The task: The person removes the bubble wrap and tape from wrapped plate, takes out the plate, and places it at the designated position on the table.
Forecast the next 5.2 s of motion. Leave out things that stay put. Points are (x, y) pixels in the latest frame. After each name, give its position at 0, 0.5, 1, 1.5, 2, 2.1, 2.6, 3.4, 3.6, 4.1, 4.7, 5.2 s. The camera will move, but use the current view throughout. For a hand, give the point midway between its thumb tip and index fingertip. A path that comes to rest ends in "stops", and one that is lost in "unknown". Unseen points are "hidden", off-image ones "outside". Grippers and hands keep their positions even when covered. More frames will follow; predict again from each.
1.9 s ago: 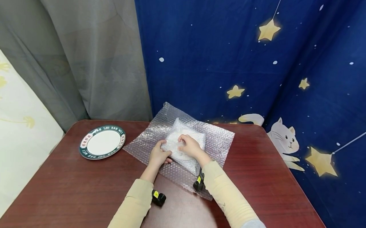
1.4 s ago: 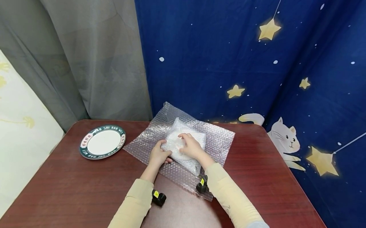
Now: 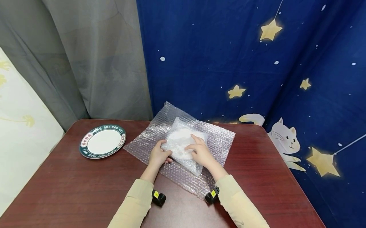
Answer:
left hand: (165, 147) (166, 146) (165, 146) (166, 146) (165, 146) (166, 146) (165, 146) (161, 145) (159, 145) (155, 143) (151, 140) (153, 138)
right hand: (186, 151) (193, 149) (200, 147) (209, 150) (214, 156) (214, 157) (213, 160) (211, 153) stops

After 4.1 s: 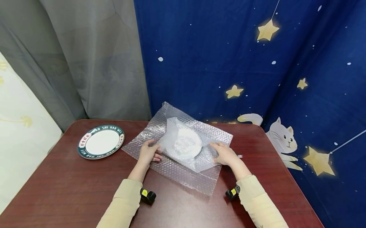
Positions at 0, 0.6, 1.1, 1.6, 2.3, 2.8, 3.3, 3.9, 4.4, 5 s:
left hand: (153, 143) (149, 140) (151, 139) (146, 137) (142, 137) (140, 140) (138, 144) (142, 149) (144, 152) (142, 154)
right hand: (208, 153) (207, 152) (207, 153) (208, 151) (208, 146) (207, 142) (207, 141) (208, 140) (209, 143) (210, 147)

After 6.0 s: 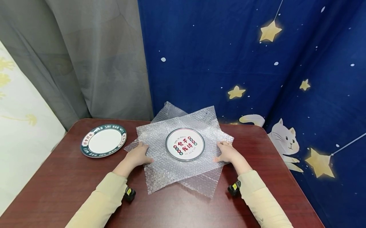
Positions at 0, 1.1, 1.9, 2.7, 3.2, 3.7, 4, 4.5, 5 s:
white plate with red characters: (185, 144) (185, 144) (185, 144) (185, 145) (185, 144) (184, 145) (183, 144) (180, 143) (176, 140)
left hand: (147, 154) (159, 145) (163, 143) (165, 145) (164, 145) (164, 145) (164, 145) (160, 145) (155, 143)

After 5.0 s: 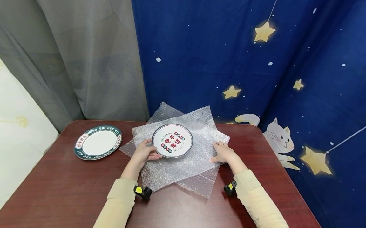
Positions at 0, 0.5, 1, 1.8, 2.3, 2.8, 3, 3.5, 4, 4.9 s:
white plate with red characters: (172, 141) (166, 139) (159, 137) (149, 135) (141, 133) (132, 132) (129, 132) (121, 132) (114, 134) (102, 138)
left hand: (151, 144) (144, 143) (137, 142) (127, 141) (118, 140) (110, 141) (108, 142) (100, 142) (94, 144) (83, 149)

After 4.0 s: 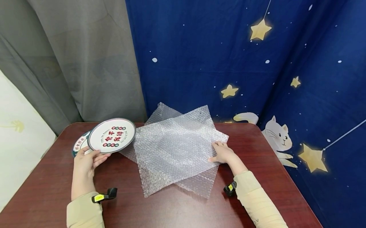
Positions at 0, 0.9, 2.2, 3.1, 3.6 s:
white plate with red characters: (112, 136) (100, 140) (94, 145) (95, 144) hidden
left hand: (92, 147) (81, 152) (76, 158) (74, 158) unknown

